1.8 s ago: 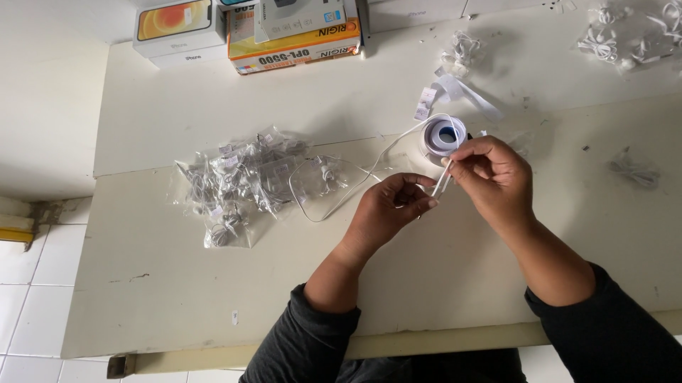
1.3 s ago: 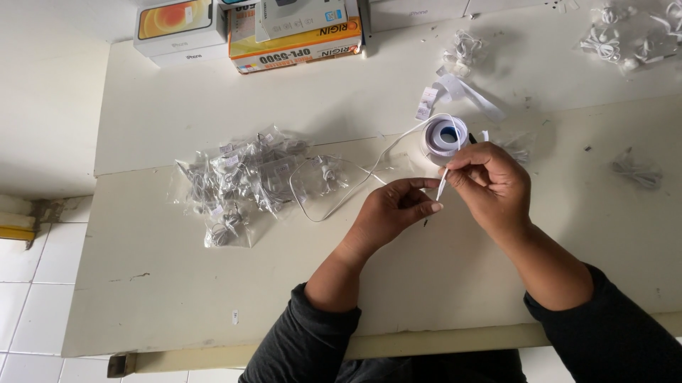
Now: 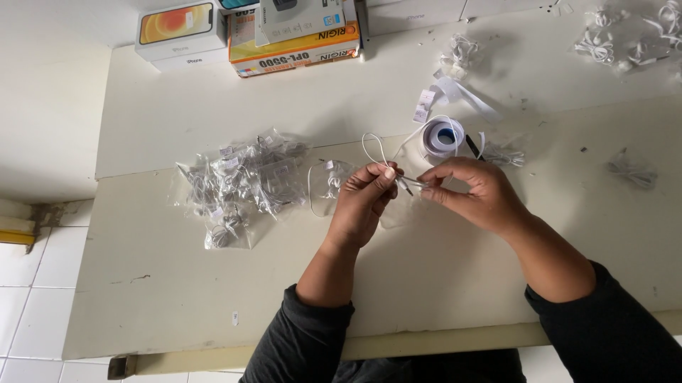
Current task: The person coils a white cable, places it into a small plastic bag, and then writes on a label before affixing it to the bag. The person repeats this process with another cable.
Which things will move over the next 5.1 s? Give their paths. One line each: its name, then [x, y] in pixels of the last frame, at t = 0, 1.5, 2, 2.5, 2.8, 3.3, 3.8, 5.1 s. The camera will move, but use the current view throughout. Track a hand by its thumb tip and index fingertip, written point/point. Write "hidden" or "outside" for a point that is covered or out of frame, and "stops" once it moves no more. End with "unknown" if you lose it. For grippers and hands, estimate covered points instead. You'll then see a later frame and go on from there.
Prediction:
white earphone cable: [399, 177] [434, 197] [433, 198] [427, 186] [436, 194] [436, 188] [403, 179] [432, 188]
left hand: [392, 172]/[391, 172] [433, 214]/[433, 204] [435, 215]/[433, 207] [430, 202]/[428, 194] [438, 210]/[440, 203] [433, 208]/[438, 202] [406, 183]/[415, 178] [436, 208]/[439, 203]
right hand: [426, 194]/[423, 180] [429, 188]/[442, 179] [429, 187]/[440, 180] [436, 189]/[430, 174] [443, 177]/[437, 176] [447, 166]/[446, 181] [414, 217]/[407, 185] [439, 187]/[446, 178]

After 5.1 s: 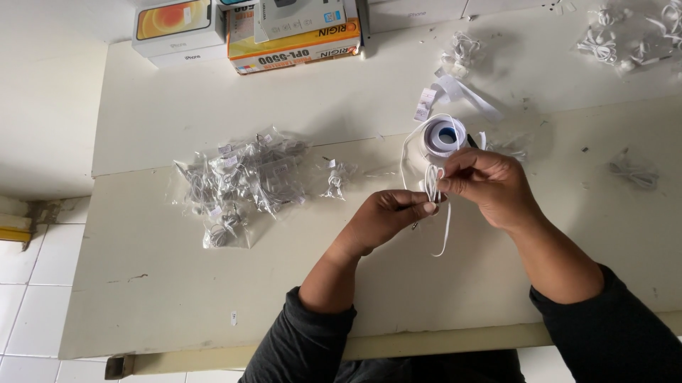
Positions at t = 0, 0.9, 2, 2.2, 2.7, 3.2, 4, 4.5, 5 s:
white earphone cable: [433, 186] [435, 195] [437, 186] [436, 186] [433, 188] [402, 169] [385, 161] [425, 174] [435, 176]
left hand: [437, 206]/[440, 201] [444, 213]/[444, 211] [431, 198]/[435, 196] [429, 197]/[432, 195] [429, 196]/[438, 197] [403, 172]/[413, 172] [387, 159]/[399, 160] [422, 179]/[429, 182] [427, 191]/[428, 192]
right hand: [440, 185]/[447, 175] [445, 178]/[455, 171] [451, 169]/[444, 164] [444, 173]/[442, 163] [445, 171]/[441, 164] [418, 204]/[417, 179] [443, 192]/[436, 186] [451, 179]/[452, 169] [447, 174]/[453, 165]

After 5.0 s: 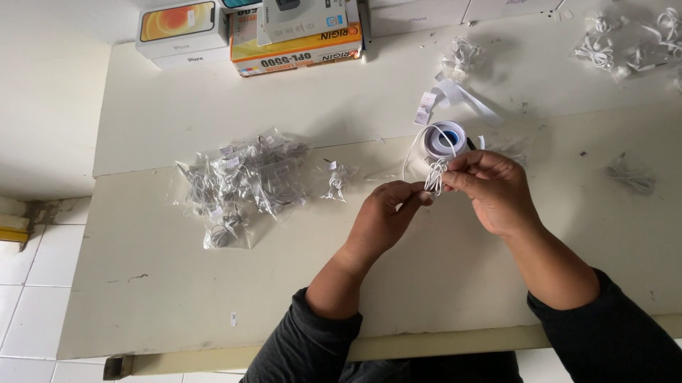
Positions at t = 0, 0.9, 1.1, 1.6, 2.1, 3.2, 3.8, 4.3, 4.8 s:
white earphone cable: [435, 179] [437, 179] [440, 185] [400, 170] [366, 158] [427, 180] [415, 175] [373, 154] [428, 179]
left hand: [427, 193]/[428, 195] [427, 195]/[428, 192] [434, 206]/[433, 195] [404, 179]/[418, 186] [373, 165]/[389, 168] [431, 190]/[435, 199] [435, 186]/[438, 190] [377, 162]/[390, 166] [425, 189]/[427, 200]
right hand: [447, 177]/[453, 168] [438, 186]/[434, 165] [441, 178]/[439, 170] [429, 208]/[435, 139] [422, 204]/[420, 198] [438, 205]/[424, 161] [425, 205]/[420, 163] [431, 205]/[433, 205] [446, 192]/[444, 181]

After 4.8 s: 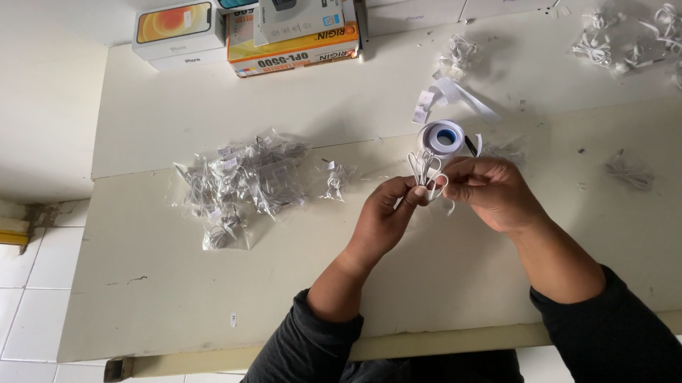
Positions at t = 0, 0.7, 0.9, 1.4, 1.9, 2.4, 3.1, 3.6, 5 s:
white earphone cable: [426, 178] [433, 180] [430, 179] [428, 191] [356, 139] [366, 150] [407, 178] [412, 188] [427, 216]
thin twist tie: [373, 178] [373, 178] [373, 178] [373, 178] [373, 178] [395, 168] hidden hidden hidden
left hand: [423, 188]/[426, 199] [441, 202]/[430, 191] [428, 194]/[422, 187] [427, 200]/[427, 202] [353, 151]/[370, 159] [366, 158]/[380, 167] [404, 184]/[409, 193] [406, 193]/[412, 206] [421, 217]/[421, 234]
right hand: [444, 191]/[442, 180] [439, 178]/[444, 169] [436, 180]/[443, 171] [435, 189]/[437, 177] [403, 170]/[405, 165] [395, 178]/[400, 178] [412, 184]/[418, 179] [419, 196]/[412, 186] [435, 227]/[424, 223]

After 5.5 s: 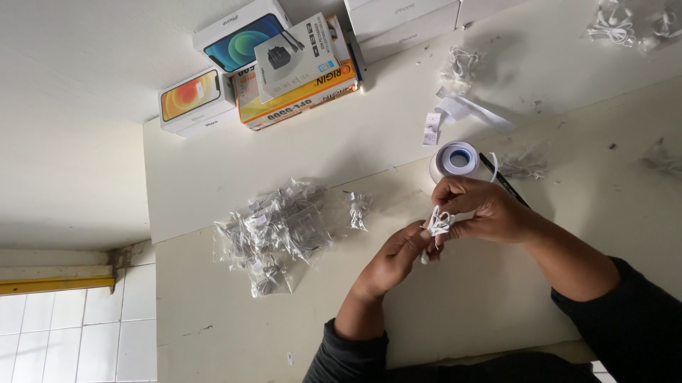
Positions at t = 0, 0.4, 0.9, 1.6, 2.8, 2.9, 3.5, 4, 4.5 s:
white earphone cable: [437, 227] [428, 210] [417, 204] [429, 200] [402, 213] [407, 212] [420, 212] [430, 215] [407, 204]
left hand: [429, 231]/[434, 250] [420, 220]/[430, 236] [412, 213]/[421, 225] [418, 213]/[432, 218] [412, 216]/[402, 211] [417, 216]/[405, 212] [416, 210]/[420, 211] [429, 211]/[433, 213] [413, 204]/[415, 204]
right hand: [437, 243]/[436, 229] [420, 222]/[420, 224] [418, 215]/[416, 185] [427, 214]/[421, 214] [426, 213]/[429, 194] [430, 211]/[429, 200] [432, 209]/[428, 207] [438, 218]/[431, 212] [421, 211]/[421, 185]

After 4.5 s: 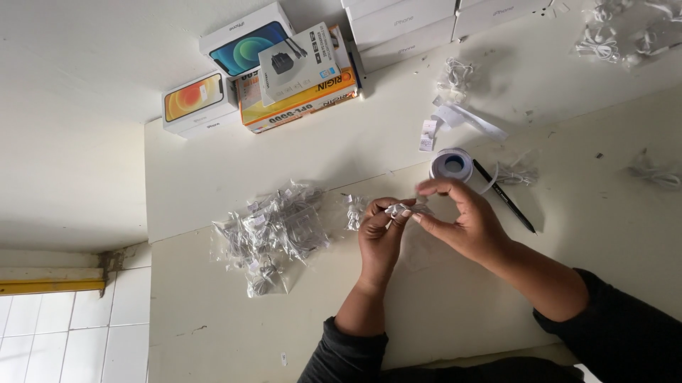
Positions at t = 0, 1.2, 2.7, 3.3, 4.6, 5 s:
white earphone cable: [405, 211] [422, 186] [421, 173] [421, 173] [426, 189] [427, 196]
small clear plastic bag: [428, 253] [428, 253] [381, 205] [403, 215] [376, 205] [395, 205]
left hand: [411, 211]/[412, 211] [403, 208]/[381, 177] [377, 197]/[362, 172] [385, 198]/[359, 176] [408, 208]/[361, 174] [414, 211]/[384, 180]
right hand: [419, 218]/[419, 192] [429, 187]/[416, 171] [421, 203]/[411, 196] [419, 200]/[422, 167] [433, 196]/[432, 182] [432, 202]/[433, 186]

